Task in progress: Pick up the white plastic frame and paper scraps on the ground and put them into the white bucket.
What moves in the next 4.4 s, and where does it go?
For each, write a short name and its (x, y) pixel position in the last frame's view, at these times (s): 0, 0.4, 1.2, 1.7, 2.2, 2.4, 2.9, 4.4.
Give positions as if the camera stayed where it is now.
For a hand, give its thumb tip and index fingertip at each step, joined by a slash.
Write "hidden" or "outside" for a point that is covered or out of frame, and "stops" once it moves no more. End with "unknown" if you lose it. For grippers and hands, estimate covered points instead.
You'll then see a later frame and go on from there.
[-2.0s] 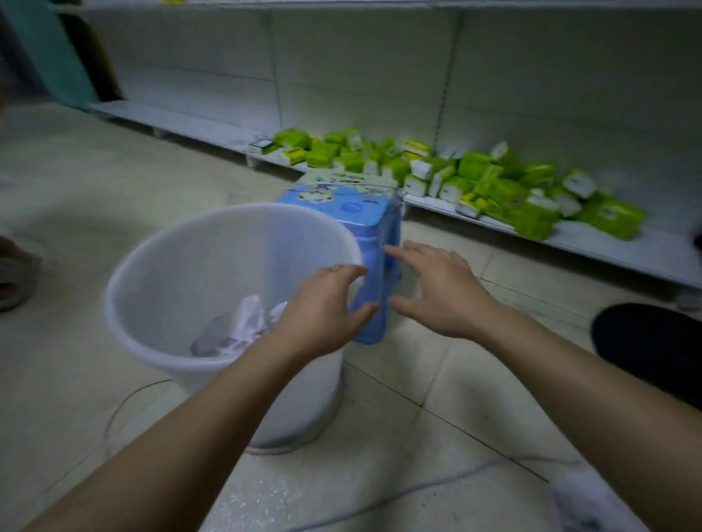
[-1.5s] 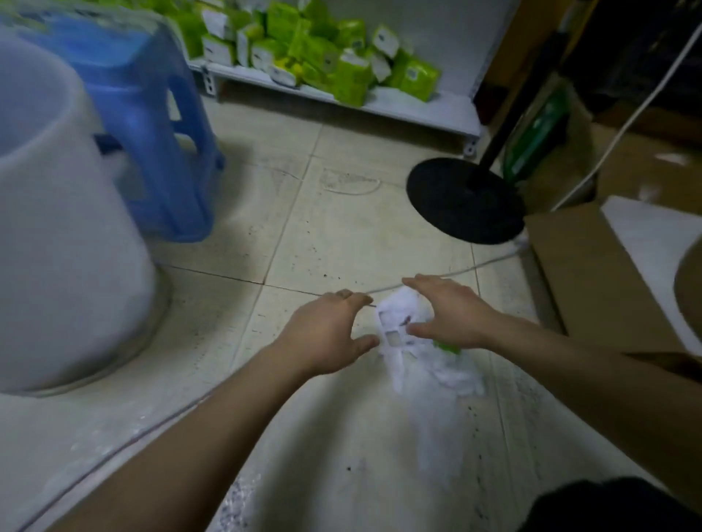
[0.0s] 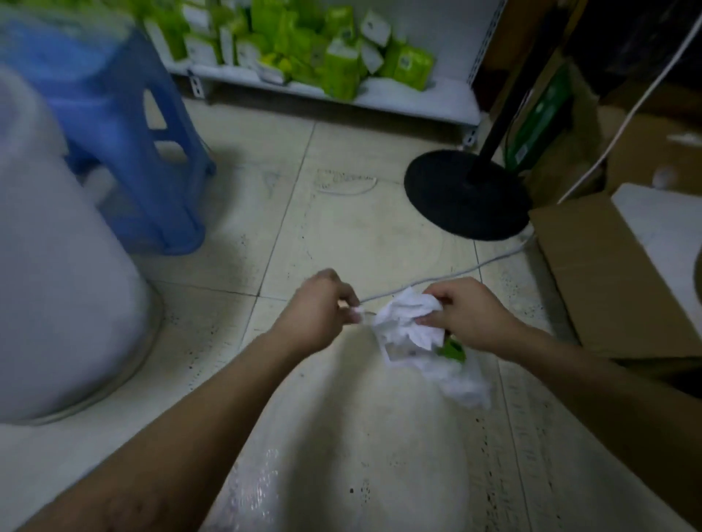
white plastic frame: (393, 351) (393, 351) (393, 351) (393, 351) (403, 339) (393, 345) (386, 339) outside
small green packet: (451, 350) (451, 350) (451, 350) (451, 350) (454, 344) (446, 345) (441, 336) outside
crumpled white paper wad: (410, 318) (233, 112) hidden hidden hidden hidden hidden hidden
tiny white paper scrap: (359, 312) (133, 92) hidden hidden hidden hidden hidden hidden
left hand: (361, 314)/(356, 312) (144, 95)/(122, 96) outside (354, 248)/(345, 196) (395, 358)/(405, 324) (394, 360)/(389, 338) (382, 339)/(376, 340) outside
right hand: (415, 318)/(423, 321) (235, 103)/(235, 105) outside (371, 266)/(382, 204) (459, 357)/(453, 346) (446, 356)/(441, 332) (431, 355)/(440, 326) outside

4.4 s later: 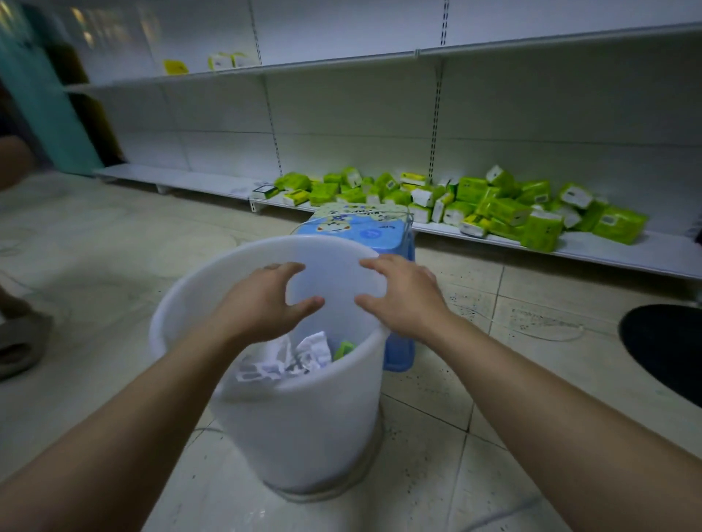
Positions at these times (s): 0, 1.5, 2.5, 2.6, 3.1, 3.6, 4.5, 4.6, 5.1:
thin white paper scrap: hidden outside (490, 309) (437, 294) hidden hidden hidden hidden hidden
small white paper wad: hidden outside (586, 349) (526, 299) hidden hidden hidden hidden hidden
left hand: (321, 298)/(300, 262) outside (469, 277)/(475, 281) (418, 260)/(424, 262) (268, 311)/(262, 282) (458, 311)/(454, 266) outside outside (626, 530)/(614, 527)
right hand: (353, 295)/(360, 256) outside (596, 348)/(553, 323) (522, 304)/(510, 280) (314, 315)/(309, 285) (484, 317)/(480, 257) outside outside outside

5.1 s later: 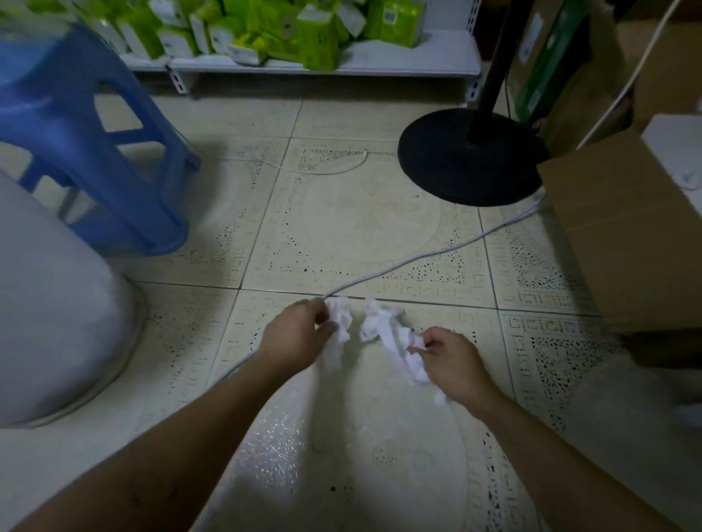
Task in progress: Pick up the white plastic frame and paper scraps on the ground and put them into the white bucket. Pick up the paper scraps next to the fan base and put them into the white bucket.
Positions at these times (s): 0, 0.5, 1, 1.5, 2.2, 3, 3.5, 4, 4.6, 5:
white paper strip: (338, 325) (170, 198) outside hidden hidden hidden hidden hidden hidden hidden
large crumpled white paper: (395, 340) (341, 217) outside outside stops
small crumpled paper scrap: hidden (358, 331) (358, 331) (358, 331) (358, 331) (372, 329) (52, 153) outside hidden hidden
left hand: (335, 321)/(328, 322) (182, 158)/(180, 158) outside outside (292, 267)/(295, 213) (362, 333)/(365, 332) (74, 197)/(59, 198) outside unknown
right hand: (414, 348)/(417, 357) (312, 189)/(305, 193) outside outside (362, 235)/(365, 180) (400, 342)/(400, 312) (252, 275)/(250, 246) outside unknown

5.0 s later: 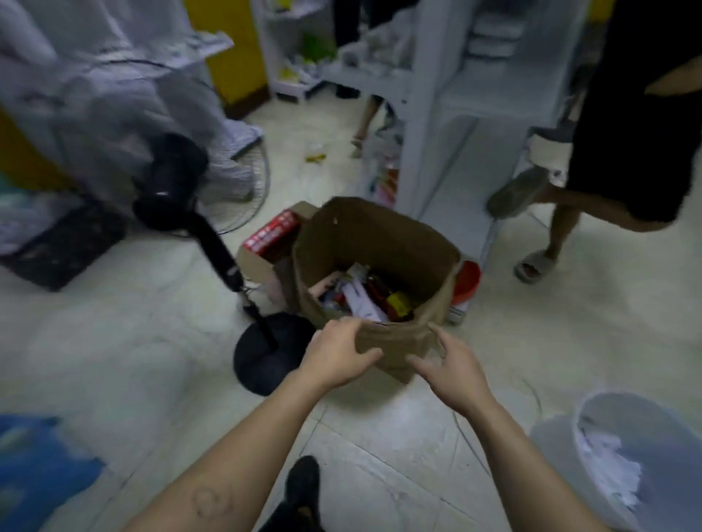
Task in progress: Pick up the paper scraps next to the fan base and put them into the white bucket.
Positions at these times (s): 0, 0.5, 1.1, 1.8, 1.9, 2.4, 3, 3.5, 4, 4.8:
flat white tissue: hidden hidden (229, 272) (229, 272) (229, 272) (222, 283) (173, 266) (105, 282) (162, 495) (694, 470)
crumpled white tissue: hidden hidden (270, 267) (270, 267) (270, 267) (261, 269) (187, 279) (128, 324) outside outside
left hand: (384, 348)/(373, 319) (78, 346)/(79, 332) (100, 302)/(102, 295) (201, 280)/(204, 274) (214, 282)/(218, 277) (220, 288)/(223, 291) (169, 268)/(172, 268) (87, 299)/(85, 304) (164, 496)/(174, 504) outside/(701, 487)
right hand: (405, 355)/(428, 323) (90, 345)/(123, 316) (136, 301)/(153, 294) (228, 278)/(239, 274) (238, 275)/(248, 270) (249, 278)/(252, 278) (184, 280)/(184, 278) (119, 325)/(115, 326) outside outside

